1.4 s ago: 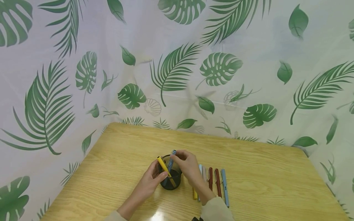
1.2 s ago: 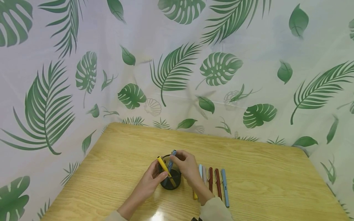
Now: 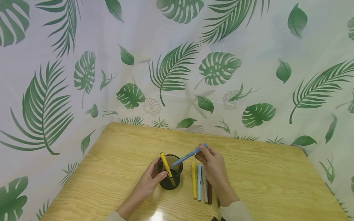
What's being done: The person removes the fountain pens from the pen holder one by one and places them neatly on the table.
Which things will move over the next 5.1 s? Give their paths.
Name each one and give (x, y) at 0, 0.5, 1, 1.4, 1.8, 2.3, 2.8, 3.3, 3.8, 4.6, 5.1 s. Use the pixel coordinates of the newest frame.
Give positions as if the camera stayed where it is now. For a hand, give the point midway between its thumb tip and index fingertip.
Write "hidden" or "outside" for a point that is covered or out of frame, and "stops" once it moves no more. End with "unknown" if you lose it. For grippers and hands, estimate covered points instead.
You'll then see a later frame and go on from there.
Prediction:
blue fountain pen: (190, 155) (207, 154) (233, 158) (246, 161) (255, 166) (253, 173) (247, 178) (241, 181) (238, 183) (233, 187) (232, 189)
right hand: (203, 143) (219, 143) (241, 146) (255, 149) (263, 152) (257, 157) (249, 160) (244, 163) (240, 163) (233, 166) (232, 167)

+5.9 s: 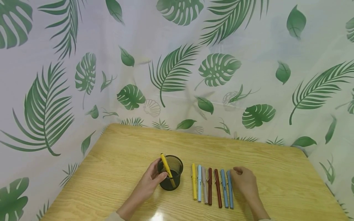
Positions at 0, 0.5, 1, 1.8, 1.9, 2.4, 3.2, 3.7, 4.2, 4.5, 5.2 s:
yellow fountain pen: (168, 170) (168, 170) (168, 170) (168, 170) (168, 170) (168, 170) (175, 163) (181, 159) (193, 155) (207, 152) (247, 159)
right hand: (233, 165) (224, 158) (208, 152) (180, 149) (178, 149) (169, 152) (179, 149) (191, 145) (203, 143) (217, 142) (253, 147)

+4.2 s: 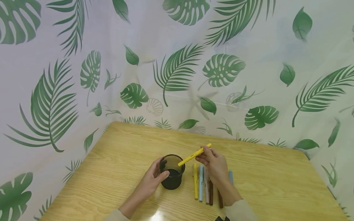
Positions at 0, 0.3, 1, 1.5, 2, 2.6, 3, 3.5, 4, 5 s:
yellow fountain pen: (195, 155) (210, 152) (249, 160) (261, 167) (263, 173) (253, 180) (247, 182) (242, 185) (239, 188) (238, 190)
right hand: (206, 144) (219, 142) (255, 148) (266, 155) (265, 161) (253, 164) (246, 165) (241, 166) (238, 169) (237, 171)

